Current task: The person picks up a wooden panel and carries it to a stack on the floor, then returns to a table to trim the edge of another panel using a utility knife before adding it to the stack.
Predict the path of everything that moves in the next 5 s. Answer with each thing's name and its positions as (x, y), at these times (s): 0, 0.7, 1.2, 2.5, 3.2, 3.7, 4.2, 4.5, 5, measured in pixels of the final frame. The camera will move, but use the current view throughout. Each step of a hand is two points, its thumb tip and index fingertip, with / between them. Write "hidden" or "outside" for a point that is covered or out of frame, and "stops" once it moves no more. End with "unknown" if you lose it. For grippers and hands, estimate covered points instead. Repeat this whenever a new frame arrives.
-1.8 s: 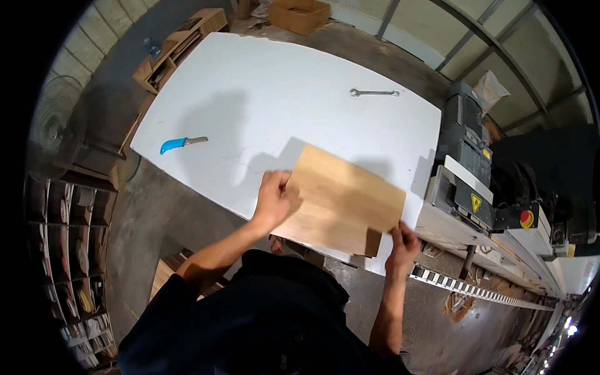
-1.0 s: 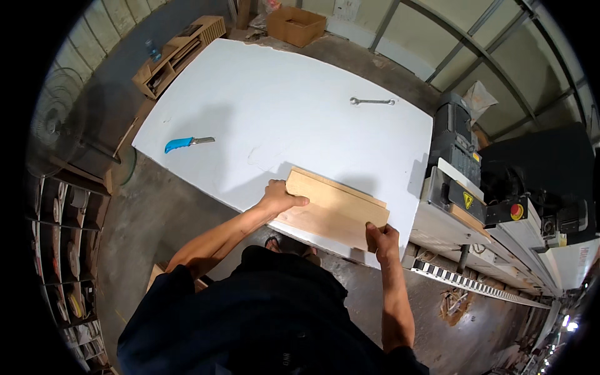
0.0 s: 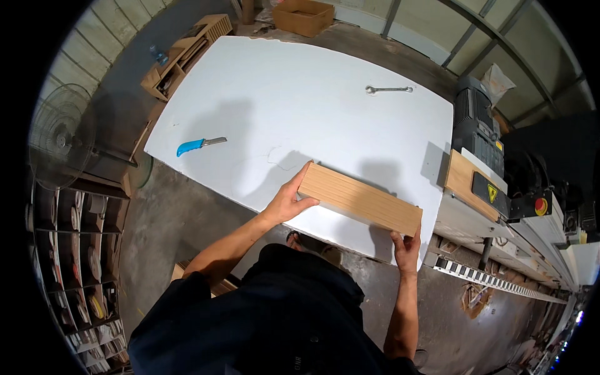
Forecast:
stack of wooden panels: (360, 199) (362, 202) (332, 225) outside outside (268, 350) (264, 349) (261, 346) (260, 345)
left hand: (316, 202)/(308, 162) (310, 207)/(308, 172) (269, 224)/(267, 211) outside outside/(307, 372) (285, 353)/(288, 349) (283, 351)/(287, 347) (278, 349)/(281, 346) (276, 347)/(278, 344)
right hand: (391, 233)/(416, 212) (390, 236)/(415, 213) (390, 196)/(381, 190) outside/(265, 372) (255, 353)/(259, 349) (248, 332)/(251, 326) (253, 329)/(254, 324) (250, 326)/(252, 320) (249, 324)/(253, 316)

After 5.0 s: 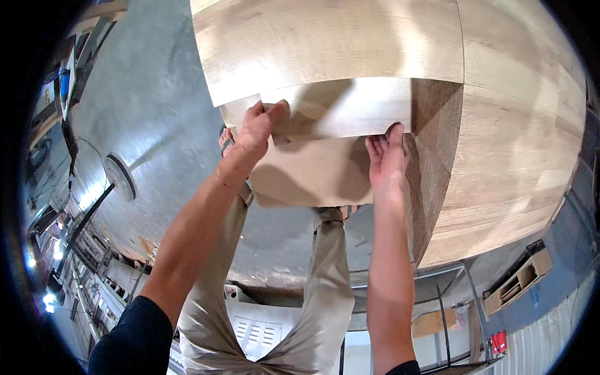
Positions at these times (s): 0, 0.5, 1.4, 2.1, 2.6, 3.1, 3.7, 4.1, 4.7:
left hand: (285, 104)/(284, 105) (255, 171)/(253, 162) (340, 324)/(337, 323) outside outside outside outside outside outside
right hand: (398, 126)/(391, 133) (350, 242)/(345, 235) (299, 373)/(303, 370) outside outside outside outside outside outside

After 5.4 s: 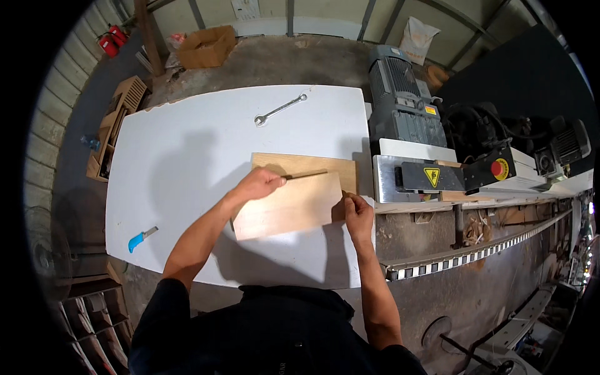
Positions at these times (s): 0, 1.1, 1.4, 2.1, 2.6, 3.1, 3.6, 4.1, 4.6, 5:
stack of wooden panels: (305, 165) (288, 219) (288, 275) stops
light wooden panel: (464, 196) (464, 196) (378, 187) (269, 250) (246, 274) (216, 293) (255, 263) (295, 243) (273, 265) (273, 265)
light wooden panel: hidden hidden hidden hidden hidden hidden hidden (428, 192) (394, 190) (354, 213)
left hand: (284, 182)/(268, 188) (258, 208)/(243, 197) (286, 211)/(276, 191) (268, 194)/(272, 185) (249, 194)/(254, 196) (223, 187)/(239, 198) (259, 191)/(269, 193) (303, 186)/(297, 189) (331, 210)/(331, 202) (310, 218)/(311, 210)
right hand: (347, 197)/(346, 199) (353, 196)/(351, 198) (351, 200)/(351, 198) (308, 283)/(301, 276) (306, 281)/(300, 275) (309, 269)/(306, 265) (302, 266)/(292, 254) (386, 208)/(378, 212) (385, 198)/(382, 200) (377, 224)/(379, 217)

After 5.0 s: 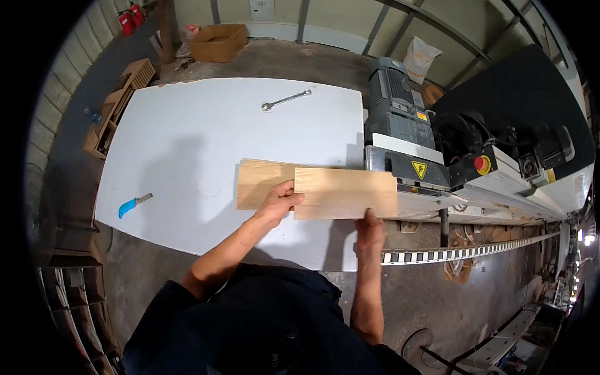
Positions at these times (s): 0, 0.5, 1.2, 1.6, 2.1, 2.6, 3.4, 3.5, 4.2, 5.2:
stack of wooden panels: (264, 183) (264, 183) (264, 183) (264, 183) (291, 187) (287, 193) (280, 198) (280, 198) hidden (282, 199)
light wooden panel: (344, 194) (295, 191) (273, 191) (274, 192) (289, 185) (288, 190) (281, 197) (281, 197) hidden hidden
light wooden panel: hidden hidden hidden hidden hidden (433, 190) (377, 172) (369, 181) (298, 198) (281, 196)
left hand: (302, 196)/(304, 190) (235, 182)/(241, 180) (221, 185)/(230, 184) (225, 183)/(235, 183) (248, 184)/(246, 177) (251, 188)/(250, 187) (285, 196)/(286, 182) (303, 198)/(306, 188) (245, 192)/(251, 182) (247, 190)/(245, 189)
right hand: (365, 211)/(367, 206) (347, 194)/(353, 187) (330, 196)/(331, 181) (319, 212)/(325, 183) (337, 194)/(348, 186) (333, 197)/(331, 200) (359, 178)/(356, 185) (344, 191)/(342, 200) (348, 213)/(343, 212) (324, 190)/(325, 198)

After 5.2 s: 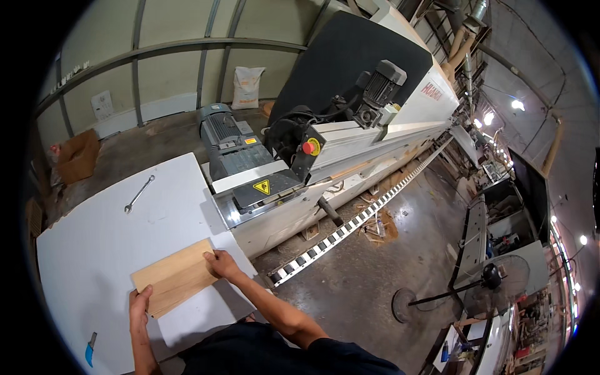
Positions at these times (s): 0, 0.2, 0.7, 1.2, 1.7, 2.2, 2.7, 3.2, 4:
light wooden panel: (351, 172) (351, 172) (351, 172) (351, 172) (234, 211) (174, 265) (143, 285) hidden hidden
left hand: (150, 288)/(150, 288) (148, 288)/(147, 287) (149, 288)/(149, 287) (142, 292)/(143, 290) (155, 287)/(145, 276) (183, 284)/(178, 273) (142, 291)/(133, 288) (155, 285)/(153, 284) (169, 310)/(138, 288)
right hand: (203, 252)/(211, 258) (202, 253)/(208, 259) (209, 254)/(210, 257) (240, 233)/(237, 243) (243, 220)/(244, 225) (231, 263)/(227, 264) (224, 254)/(225, 252) (209, 256)/(214, 257) (220, 280)/(218, 248)

